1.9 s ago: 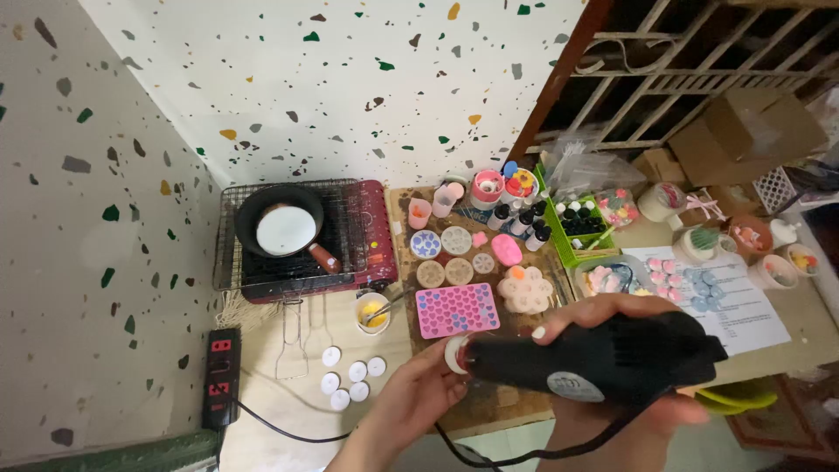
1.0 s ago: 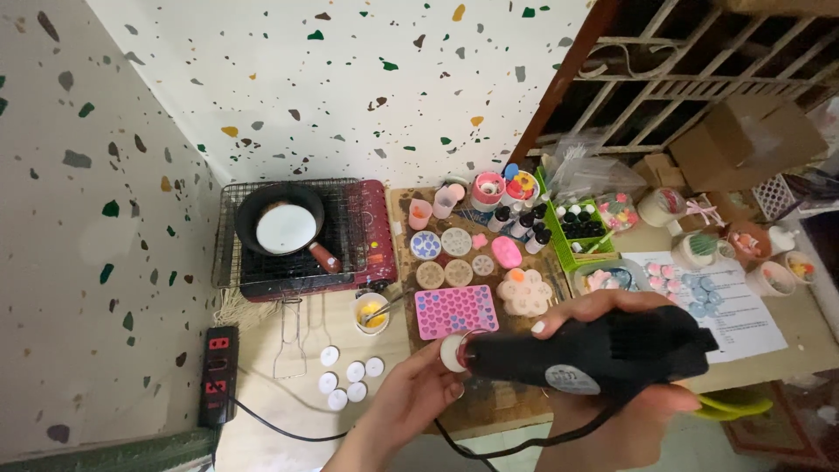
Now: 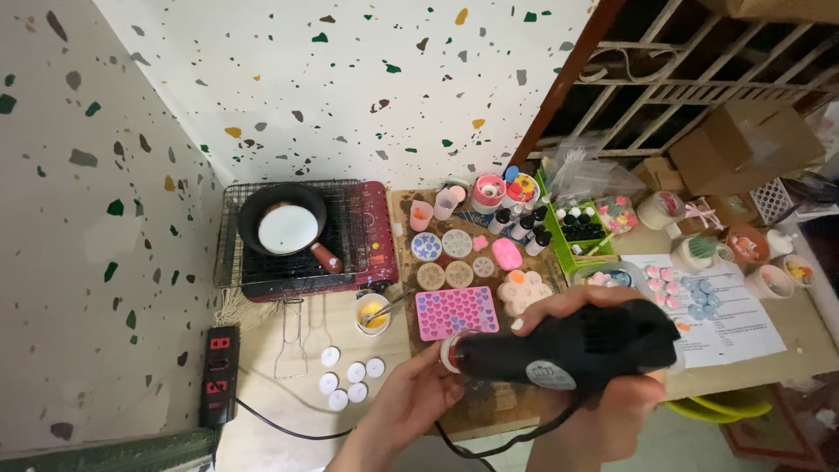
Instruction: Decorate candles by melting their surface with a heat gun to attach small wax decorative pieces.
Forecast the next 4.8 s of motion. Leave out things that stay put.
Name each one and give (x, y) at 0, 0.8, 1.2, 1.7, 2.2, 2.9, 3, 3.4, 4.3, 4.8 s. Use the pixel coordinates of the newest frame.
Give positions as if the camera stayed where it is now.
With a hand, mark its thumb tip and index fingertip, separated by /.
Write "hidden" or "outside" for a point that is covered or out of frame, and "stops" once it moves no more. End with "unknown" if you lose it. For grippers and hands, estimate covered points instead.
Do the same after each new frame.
black heat gun with red nozzle: (572, 349) (587, 353) (564, 411) (247, 452) (255, 383) (283, 383) stops
white tealight candle: (451, 354) (447, 353) (354, 340) (176, 397) (216, 428) (381, 346) (395, 346) (403, 344) (429, 337) (436, 346)
left hand: (433, 342)/(458, 344) (429, 342)/(454, 343) (328, 338)/(361, 326) (133, 406)/(189, 365) (175, 436)/(228, 397) (354, 335)/(395, 327) (367, 334)/(406, 326) (377, 334)/(416, 327) (401, 324)/(440, 327) (405, 329)/(448, 332)
right hand: (660, 398)/(589, 307) (697, 398)/(616, 321) (581, 391)/(541, 382) outside (283, 459)/(258, 449) (470, 374)/(479, 368) (457, 366)/(468, 358) (459, 357)/(464, 358) (512, 388)/(512, 366) (494, 394)/(509, 367)

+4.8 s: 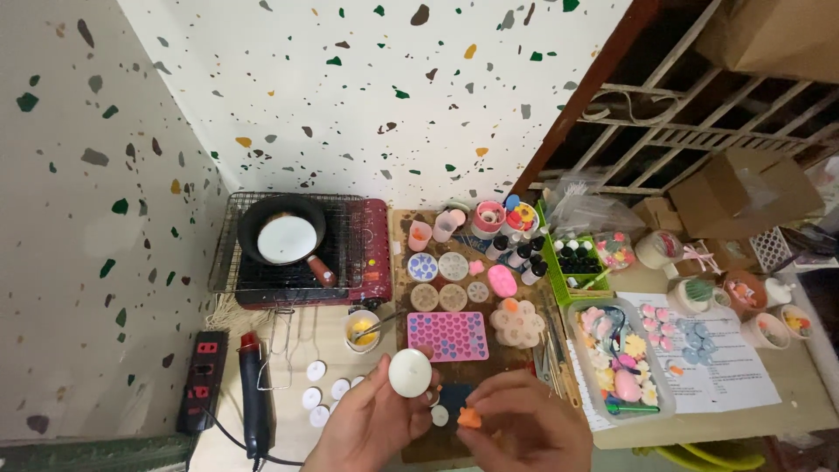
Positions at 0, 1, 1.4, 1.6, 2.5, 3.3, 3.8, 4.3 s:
white tealight candle: (410, 372) (422, 376) (435, 382) (439, 383) (443, 379) (451, 384) stops
small orange wax decoration: (468, 418) (503, 408) (502, 405) (495, 408) (485, 394) (467, 396) (458, 393) (456, 394)
left hand: (381, 354)/(424, 359) (395, 355)/(440, 360) (405, 360)/(452, 365) (409, 364)/(452, 366) (410, 373)/(444, 353) (425, 385)/(449, 356) (424, 383)/(447, 355) (424, 389)/(447, 363)
right hand: (462, 429)/(478, 402) (494, 422)/(500, 398) (499, 414)/(496, 398) (489, 420)/(488, 407) (484, 406)/(471, 376) (457, 411)/(461, 373) (475, 415)/(475, 389) (471, 417)/(461, 394)

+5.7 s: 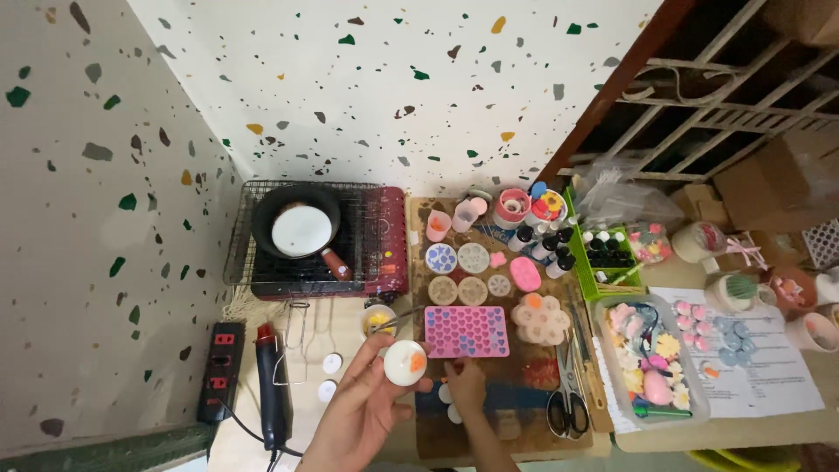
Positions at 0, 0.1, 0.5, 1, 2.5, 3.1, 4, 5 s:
white tealight candle: (405, 363) (405, 367) (401, 354) (431, 383) (452, 393) (473, 420) (472, 424) (472, 427)
small orange wax decoration: (417, 362) (417, 366) (412, 349) (445, 375) (464, 383) (477, 405) (476, 408) (480, 413)
small orange wax decoration: hidden hidden (463, 357) (498, 407) (499, 408) (493, 440) (484, 440) (477, 436)
left hand: (374, 359)/(394, 338) (376, 363)/(396, 343) (372, 355)/(399, 325) (402, 388)/(427, 344) (428, 409)/(440, 358) (464, 452)/(450, 394) (467, 452)/(451, 397) (461, 453)/(452, 403)
right hand: (450, 364)/(456, 363) (442, 367)/(452, 365) (471, 360)/(464, 352) (498, 431)/(509, 407) (507, 427)/(512, 411) (481, 446)/(518, 436) (485, 459)/(523, 438) (483, 465)/(483, 442)

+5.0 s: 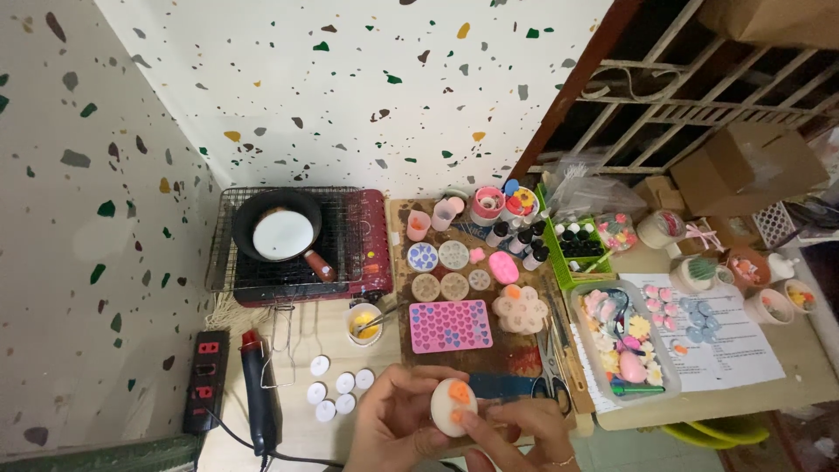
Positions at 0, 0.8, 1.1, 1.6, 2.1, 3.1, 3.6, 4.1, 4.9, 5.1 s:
black heat gun with red nozzle: (258, 395) (258, 395) (258, 395) (258, 395) (258, 395) (258, 395) (258, 395) (258, 395) (258, 395) (228, 373)
white tealight candle: (454, 406) (453, 398) (455, 396) (452, 398) (448, 404) (733, 401) (713, 381) (705, 357) stops
small orange wax decoration: (460, 392) (458, 383) (462, 383) (457, 383) (456, 390) (729, 396) (709, 380) (703, 357) stops
small orange wax decoration: (459, 416) (459, 408) (458, 405) (454, 405) (454, 416) (740, 402) (716, 381) (709, 359) stops
left hand: (444, 431)/(433, 386) (442, 422)/(431, 382) (443, 420)/(433, 378) (441, 421)/(433, 379) (430, 422)/(429, 379) (409, 340)/(432, 353) unknown
right hand: (467, 444)/(464, 420) (473, 436)/(475, 404) (471, 435)/(469, 407) (466, 431)/(463, 406) (452, 437)/(460, 404) (690, 390)/(746, 404) (676, 384)/(716, 382) unknown

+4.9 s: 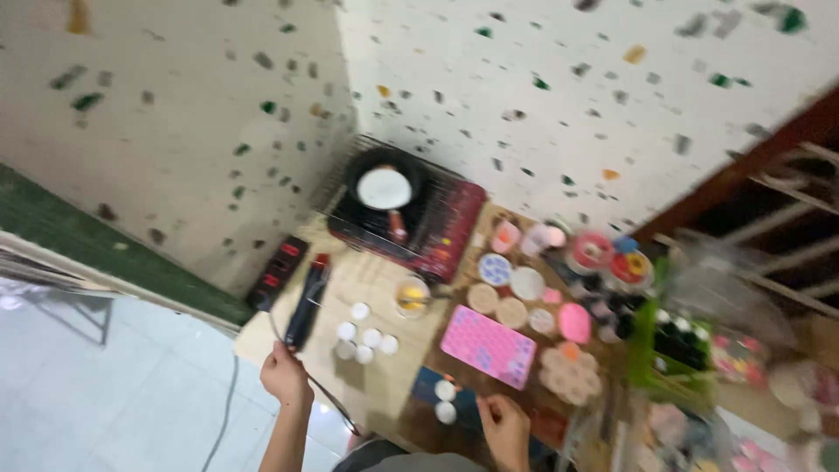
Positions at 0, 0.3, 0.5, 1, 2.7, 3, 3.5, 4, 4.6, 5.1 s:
black heat gun with red nozzle: (308, 304) (229, 269) (293, 290) (331, 298) hidden outside outside outside outside outside
white tealight candle: (446, 389) (446, 389) (446, 389) (446, 389) (476, 389) (476, 397) (477, 422) (490, 417) (496, 427) (495, 428)
left hand: (283, 339)/(290, 350) (314, 339)/(298, 328) (324, 353)/(301, 339) (297, 364)/(277, 332) (473, 406)/(480, 375) (471, 423)/(489, 384) (471, 458)/(487, 404) (477, 408)/(499, 395) (459, 382)/(501, 402) (458, 381)/(500, 404)
right hand: (484, 398)/(492, 405) (461, 415)/(465, 424) (473, 432)/(474, 436) (476, 446)/(484, 440) outside outside outside outside outside outside

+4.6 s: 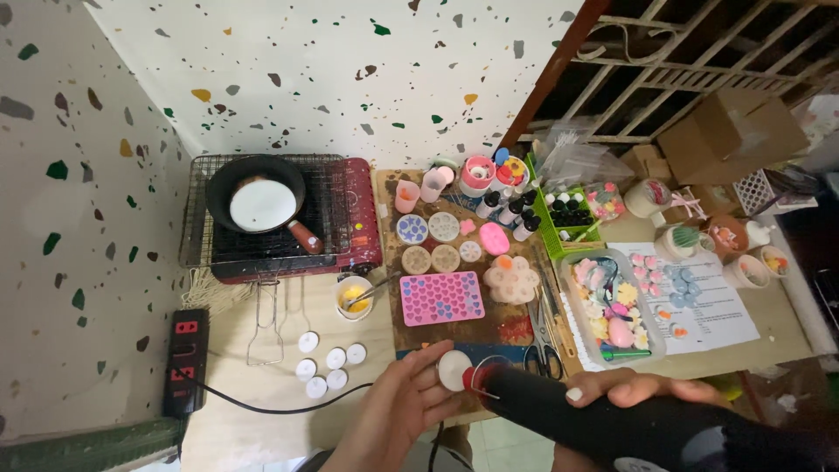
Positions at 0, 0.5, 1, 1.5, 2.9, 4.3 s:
right hand: (672, 443)/(669, 401) (631, 446)/(667, 386) (583, 444)/(653, 385) (635, 439)/(647, 384) (660, 429)/(632, 373) (625, 421)/(633, 377)

